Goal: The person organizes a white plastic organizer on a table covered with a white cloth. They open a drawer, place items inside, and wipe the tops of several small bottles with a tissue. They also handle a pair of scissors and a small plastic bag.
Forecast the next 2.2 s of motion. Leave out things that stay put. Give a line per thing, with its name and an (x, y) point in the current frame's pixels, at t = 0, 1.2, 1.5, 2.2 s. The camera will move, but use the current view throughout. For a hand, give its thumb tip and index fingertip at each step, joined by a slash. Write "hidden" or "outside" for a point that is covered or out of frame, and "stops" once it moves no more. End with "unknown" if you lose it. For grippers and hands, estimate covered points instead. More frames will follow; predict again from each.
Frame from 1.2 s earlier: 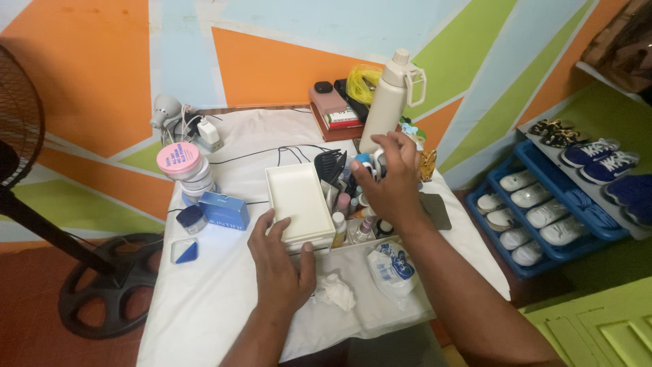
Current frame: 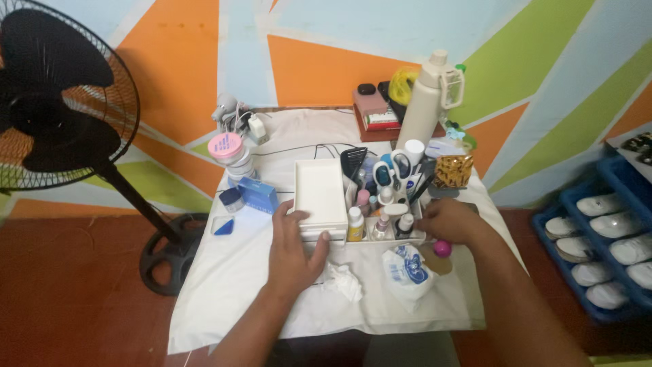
white plastic organizer with toiletries: (356, 204) (358, 204) (356, 201) (350, 189)
left hand: (325, 236)/(306, 213) (321, 241)/(307, 224) (318, 240)/(304, 222) (312, 224)/(298, 205)
right hand: (417, 226)/(427, 227) (422, 222)/(428, 229) (420, 220)/(427, 228) (412, 207)/(419, 214)

